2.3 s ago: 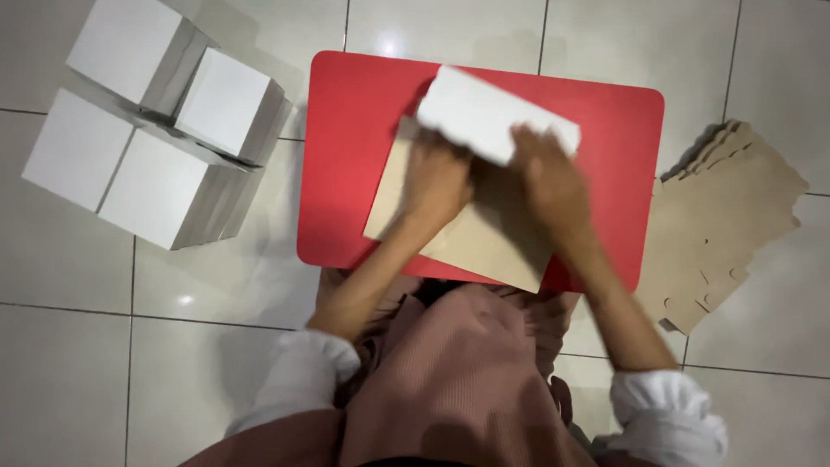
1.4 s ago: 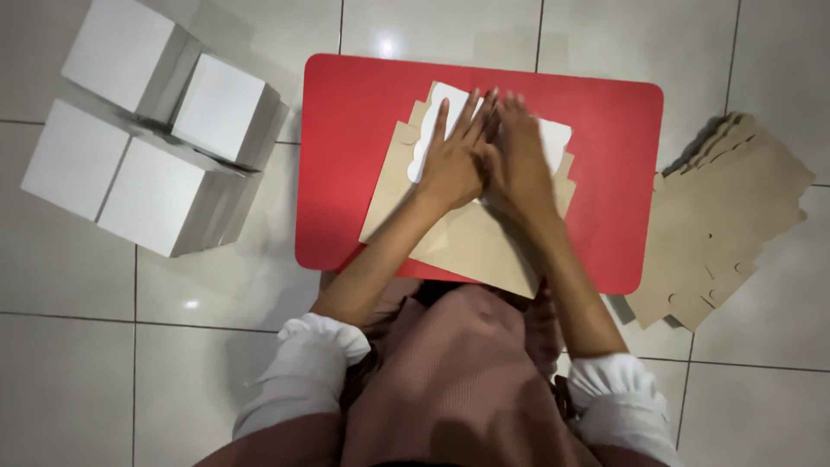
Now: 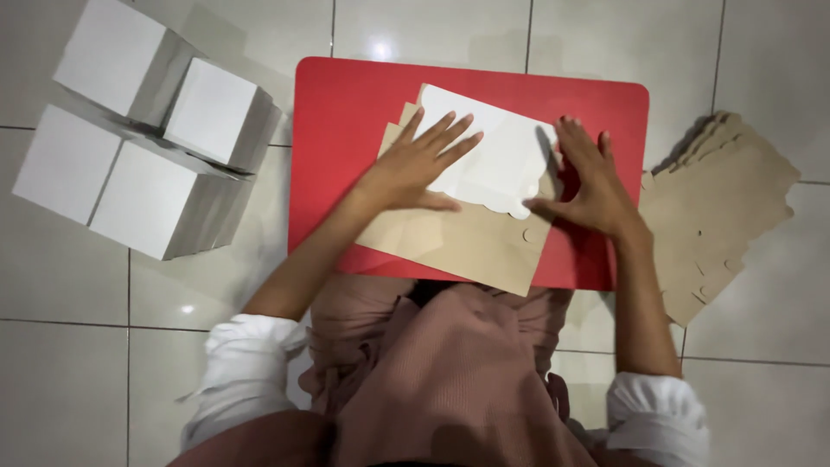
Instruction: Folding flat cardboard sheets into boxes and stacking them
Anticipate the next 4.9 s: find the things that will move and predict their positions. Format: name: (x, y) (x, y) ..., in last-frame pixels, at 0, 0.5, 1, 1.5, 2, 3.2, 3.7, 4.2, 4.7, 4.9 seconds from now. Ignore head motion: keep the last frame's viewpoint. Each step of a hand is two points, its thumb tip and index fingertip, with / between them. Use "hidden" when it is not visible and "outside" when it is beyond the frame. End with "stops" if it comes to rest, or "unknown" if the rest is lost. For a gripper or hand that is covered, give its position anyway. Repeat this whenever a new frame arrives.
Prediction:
white and brown cardboard box blank: (464, 192) (468, 185) (468, 183) (498, 148) (464, 161) (440, 173) (435, 168) (430, 165) stops
left hand: (456, 213)/(478, 135) (451, 192)/(463, 108) (449, 185)/(475, 112) (432, 60)/(412, 19) (555, 177)/(534, 167) (511, 166)/(506, 165) stops
right hand: (528, 211)/(555, 123) (501, 221)/(504, 145) (525, 201)/(503, 132) (627, 83)/(631, 61) (586, 140)/(550, 140) (516, 163)/(528, 169) (516, 171)/(522, 170) (515, 169)/(518, 166) (519, 165)/(523, 159) (525, 163)/(523, 160)

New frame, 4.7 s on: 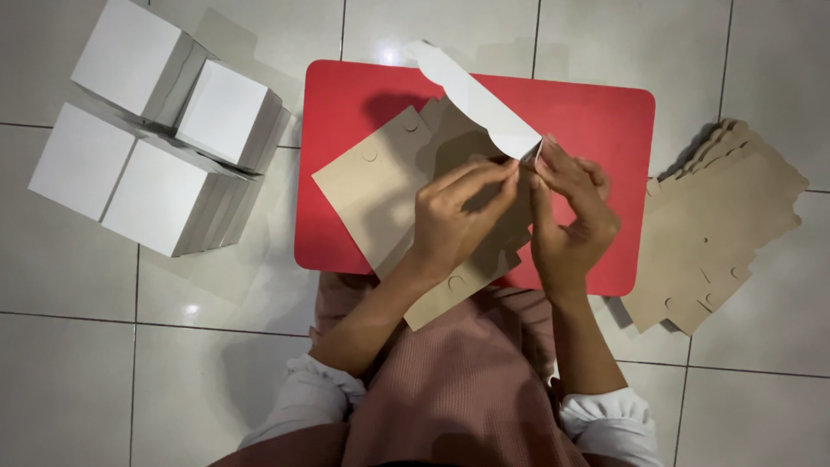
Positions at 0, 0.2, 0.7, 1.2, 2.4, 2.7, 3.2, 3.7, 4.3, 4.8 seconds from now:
white and brown cardboard box blank: (438, 169) (438, 168) (437, 166) (431, 159) (416, 148) (447, 138) (471, 169) (467, 165) (457, 160) (472, 152)
left hand: (517, 171)/(514, 170) (517, 174)/(514, 171) (514, 177)/(510, 171) (513, 184)/(508, 175) (504, 183)/(500, 173) (474, 204)/(469, 193) (382, 199)/(374, 142) (486, 235)/(494, 196) (478, 254)/(514, 200) (451, 303)/(463, 255)
right hand: (530, 170)/(534, 165) (536, 169)/(534, 165) (526, 175)/(528, 171) (523, 177)/(531, 179) (503, 191)/(519, 194) (601, 136)/(639, 87) (546, 196)/(554, 182) (526, 221)/(524, 221) (505, 217)/(502, 208) (460, 270)/(470, 243)

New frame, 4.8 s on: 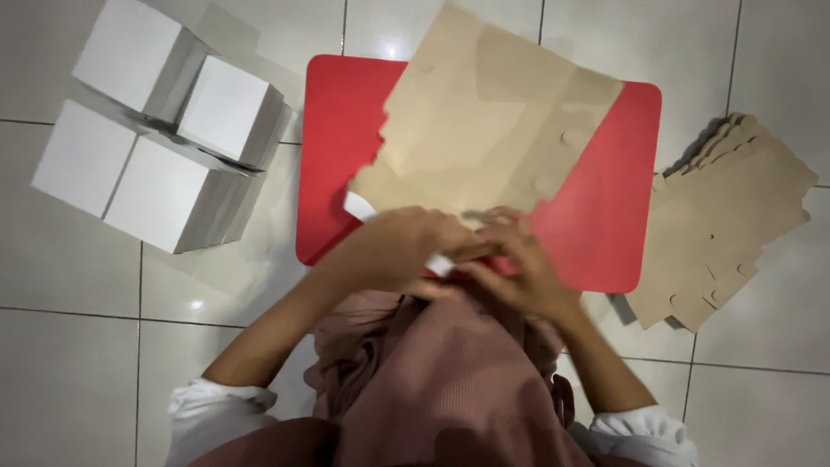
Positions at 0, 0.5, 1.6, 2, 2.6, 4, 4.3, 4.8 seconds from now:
white and brown cardboard box blank: (473, 145) (469, 140) (434, 152) (428, 156) (414, 141) (410, 142) (416, 136) (410, 138)
left hand: (452, 299)/(464, 250) (496, 244)/(493, 190) (471, 224)/(473, 191) (477, 225)/(472, 229) (442, 206)/(450, 196) (453, 234)/(461, 189) (443, 213)/(455, 199) (451, 207)/(445, 198)
right hand: (461, 265)/(471, 238) (587, 163)/(624, 136) (494, 227)/(505, 236) (474, 239)/(498, 211) (483, 228)/(487, 226) (453, 208)/(477, 199) (458, 210)/(487, 197) (469, 205)/(470, 203)

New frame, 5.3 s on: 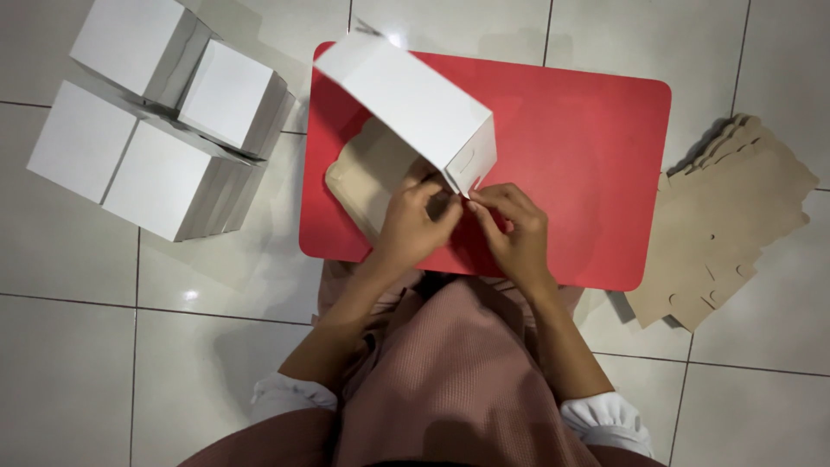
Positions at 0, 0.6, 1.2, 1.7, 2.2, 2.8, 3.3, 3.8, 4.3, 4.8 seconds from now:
white and brown cardboard box blank: (409, 134) (441, 134) (505, 174) (495, 171) (477, 180) (473, 186) (473, 186) (474, 179) (477, 180) (489, 174)
left hand: (457, 206)/(450, 201) (476, 200)/(472, 206) (479, 188)/(502, 167) (470, 132)/(495, 136) (487, 165)/(478, 147) (491, 188)/(496, 172) (493, 190)/(480, 155) (498, 211)/(496, 183) (512, 219)/(511, 219) (513, 203)/(518, 205)
right hand: (470, 203)/(470, 198) (566, 179)/(548, 161) (559, 191)/(570, 160) (564, 192)/(568, 148) (494, 236)/(501, 157) (518, 178)/(528, 170) (507, 172)/(512, 174) (499, 180)/(498, 167) (494, 190)/(507, 148) (547, 205)/(555, 205)

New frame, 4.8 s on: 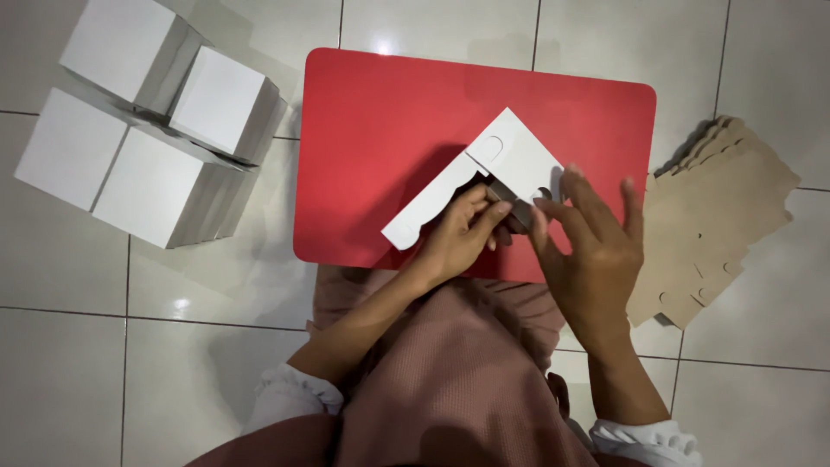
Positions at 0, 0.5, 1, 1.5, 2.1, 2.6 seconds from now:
white and brown cardboard box blank: (482, 175) (487, 166) (484, 166) (501, 180) (516, 219) (495, 188)
left hand: (506, 204)/(511, 206) (508, 199)/(510, 202) (492, 188)/(497, 185) (465, 303)/(492, 276) (472, 263)/(465, 161) (463, 234)/(460, 138)
right hand: (540, 206)/(549, 206) (532, 194)/(540, 204) (515, 206)/(521, 206) (592, 182)/(615, 155) (548, 162)/(565, 170) (488, 284)/(490, 206)

